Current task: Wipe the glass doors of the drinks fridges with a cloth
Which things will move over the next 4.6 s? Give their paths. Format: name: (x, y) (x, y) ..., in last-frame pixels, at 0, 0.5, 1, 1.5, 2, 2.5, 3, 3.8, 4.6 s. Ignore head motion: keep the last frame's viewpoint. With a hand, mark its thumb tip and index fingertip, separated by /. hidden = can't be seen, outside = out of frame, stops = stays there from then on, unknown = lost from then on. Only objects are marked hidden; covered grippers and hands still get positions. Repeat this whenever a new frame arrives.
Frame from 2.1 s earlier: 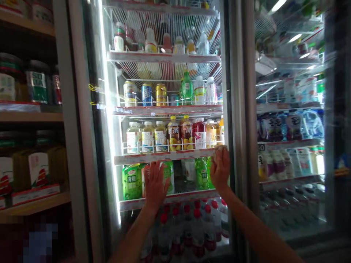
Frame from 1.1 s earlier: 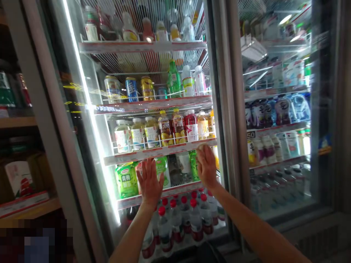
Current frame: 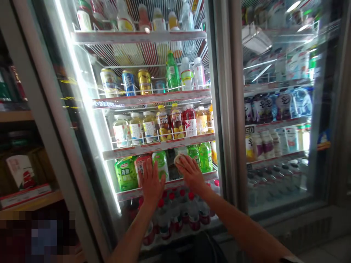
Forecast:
small pale cleaning cloth: (179, 159) (209, 170) (189, 175) (173, 176) (163, 165) (153, 153) (138, 149) (114, 157) (94, 168)
left hand: (163, 172)/(156, 160) (167, 182)/(162, 170) (164, 187)/(163, 174) (157, 189)/(156, 176) (143, 189)/(142, 175) (133, 188)/(132, 174) (123, 192)/(124, 176) (91, 206)/(97, 186) (77, 195)/(77, 177)
right hand: (187, 171)/(178, 163) (208, 179)/(205, 170) (196, 183)/(185, 178) (184, 181)/(171, 179) (172, 174)/(159, 170) (161, 168)/(149, 162) (148, 165)/(135, 157) (124, 173)/(109, 166) (107, 177)/(89, 176)

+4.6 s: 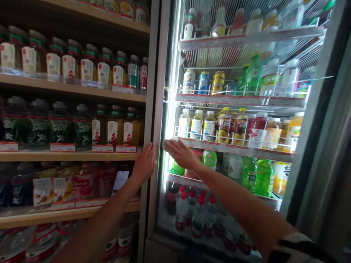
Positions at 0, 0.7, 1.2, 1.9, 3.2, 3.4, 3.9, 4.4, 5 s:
small pale cleaning cloth: (167, 145) (183, 137) (207, 123) (231, 131) (285, 132) (311, 105) (298, 141) (302, 160) (257, 173)
left hand: (153, 160)/(155, 147) (168, 138)/(170, 127) (186, 129)/(188, 118) (211, 129)/(211, 116) (220, 135)/(218, 118) (222, 136)/(218, 119) (230, 160)/(229, 145) (239, 185)/(243, 171) (233, 184)/(233, 167)
right hand: (173, 155)/(163, 149) (191, 144)/(180, 138) (214, 134)/(204, 126) (240, 140)/(230, 132) (286, 144)/(282, 131) (302, 122)/(302, 106) (290, 158)/(291, 143) (292, 176)/(297, 162) (262, 188)/(253, 174)

